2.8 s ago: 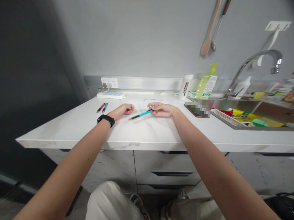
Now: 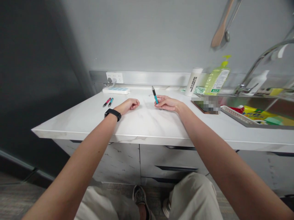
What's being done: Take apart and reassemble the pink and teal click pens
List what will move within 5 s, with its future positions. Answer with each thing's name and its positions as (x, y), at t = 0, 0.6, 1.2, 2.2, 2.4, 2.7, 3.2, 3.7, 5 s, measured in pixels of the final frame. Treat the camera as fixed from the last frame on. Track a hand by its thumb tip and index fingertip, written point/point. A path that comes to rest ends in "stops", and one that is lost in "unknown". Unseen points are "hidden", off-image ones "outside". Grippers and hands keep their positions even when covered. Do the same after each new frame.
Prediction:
teal click pen: (155, 97) (154, 109) (148, 104) (147, 96) (152, 100) (154, 100) (156, 101) (158, 106) (158, 106)
right hand: (158, 108)/(156, 99) (156, 100)/(155, 98) (157, 97)/(156, 95) (144, 97)/(143, 98) (150, 99)/(151, 95) (155, 102)/(155, 100) (158, 102)/(158, 102) (161, 101)/(159, 102) (163, 104)/(159, 105)

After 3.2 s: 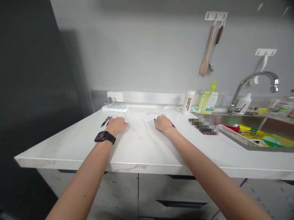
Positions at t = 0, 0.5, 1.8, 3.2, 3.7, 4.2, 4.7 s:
teal click pen: (155, 120) (158, 126) stops
teal click pen (main barrel): (110, 120) (110, 120) (111, 119) (150, 116) (148, 118) stops
left hand: (126, 124)/(123, 125) (112, 124)/(108, 123) (110, 125)/(108, 124) (142, 122)/(141, 120) (140, 122)/(139, 123) (140, 127)/(137, 127) (141, 124)/(141, 123)
right hand: (158, 122)/(158, 122) (161, 121)/(158, 122) (162, 123)/(158, 124) (154, 113)/(155, 114) (150, 116)/(155, 116) stops

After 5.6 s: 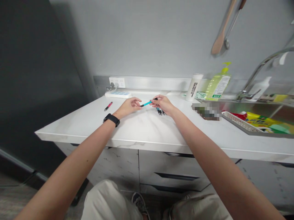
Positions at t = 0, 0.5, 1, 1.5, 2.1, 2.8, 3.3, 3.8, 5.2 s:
teal click pen (main barrel): (149, 103) (147, 103) (146, 104) (146, 104) (146, 104) (151, 103) (153, 107) (148, 109) (147, 108)
black pen grip section: (142, 106) (139, 106) (139, 107) (138, 109) stops
white pen ink refill: hidden hidden hidden hidden hidden (143, 106) (141, 109) (141, 107) (152, 102)
left hand: (143, 108)/(142, 103) (141, 106)/(140, 105) (143, 109)/(141, 105) (143, 106)/(142, 107) (142, 107)/(141, 108) (139, 110)/(139, 109) (136, 112)/(137, 112) (138, 110)/(138, 109) (139, 112)/(137, 111)
right hand: (151, 101)/(154, 99) (151, 103)/(153, 99) (150, 104)/(151, 101) (150, 104)/(150, 101) (149, 104)/(149, 101) (154, 101)/(155, 97) (154, 105)/(155, 101) (150, 111)/(150, 110) (150, 102)/(149, 102)

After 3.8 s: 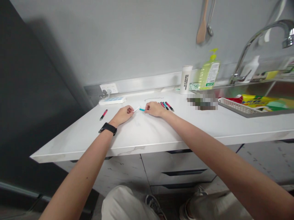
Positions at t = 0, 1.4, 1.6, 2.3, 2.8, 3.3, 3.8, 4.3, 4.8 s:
white pen ink refill: (136, 110) (146, 103) (146, 114) hidden hidden (145, 117) stops
small metal pen spring: hidden (135, 114) (136, 115) (139, 114) (138, 117) (139, 116) (141, 115) (140, 112) (139, 111)
right hand: (146, 112)/(146, 111) (145, 103)/(143, 103) (142, 108)/(141, 105) (139, 116)/(139, 114) (140, 116)/(139, 117) (144, 110)/(143, 111) (143, 111)/(142, 112) (143, 111)/(141, 112) (141, 110)/(140, 111)

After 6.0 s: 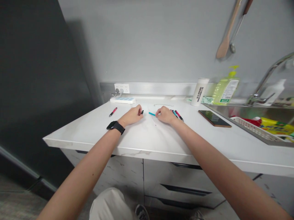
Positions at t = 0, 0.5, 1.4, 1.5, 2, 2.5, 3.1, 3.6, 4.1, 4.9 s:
teal click pen (main barrel): (153, 114) (153, 114) (152, 113) (153, 114) (149, 109) (147, 109) (146, 107) (151, 108) (154, 115) (154, 116)
black pen grip section: (142, 112) (141, 115) (138, 118) (138, 118) (138, 118) (138, 118) (138, 118) (138, 118) (141, 114) (141, 108)
white pen ink refill: (153, 122) (153, 122) (153, 122) (153, 122) (153, 122) (153, 122) (153, 122) (153, 122) (153, 122) (153, 108)
left hand: (141, 116)/(141, 113) (143, 115)/(143, 114) (143, 110)/(145, 111) (143, 111)/(144, 111) (142, 110)/(142, 110) (140, 108)/(141, 109) (141, 106)/(143, 105) (142, 110)/(142, 105) (138, 116)/(141, 113) (140, 111)/(142, 110)
right hand: (157, 115)/(155, 116) (153, 111)/(152, 112) (154, 114)/(152, 116) (155, 117)/(153, 118) (156, 112)/(151, 111) (154, 112)/(149, 110) (151, 115)/(146, 110) (151, 112)/(148, 109) (155, 117)/(153, 115) (153, 113)/(151, 112)

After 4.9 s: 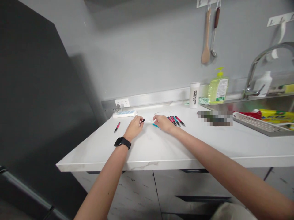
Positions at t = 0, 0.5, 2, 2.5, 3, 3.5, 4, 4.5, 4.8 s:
teal click pen (main barrel): (156, 125) (156, 125) (156, 125) (155, 126) (154, 120) (154, 118) (155, 115) stops
black pen grip section: (143, 120) (147, 123) (147, 124) (141, 122) (140, 124) (148, 124) (152, 123) stops
white pen ink refill: (154, 117) (156, 112) (150, 120) (146, 120) (145, 122) hidden hidden hidden hidden
left hand: (142, 123)/(144, 121) (147, 125)/(147, 124) (148, 126)/(149, 125) (139, 124)/(142, 124) (138, 125)/(141, 125) (150, 125)/(150, 123) (153, 126)/(152, 125) stops
right hand: (155, 122)/(153, 122) (154, 114)/(155, 112) (151, 117)/(148, 112) (158, 126)/(154, 126) (158, 120)/(153, 121) (155, 115)/(155, 111) (156, 113)/(159, 107) (154, 112)/(156, 109) (153, 113)/(154, 113)

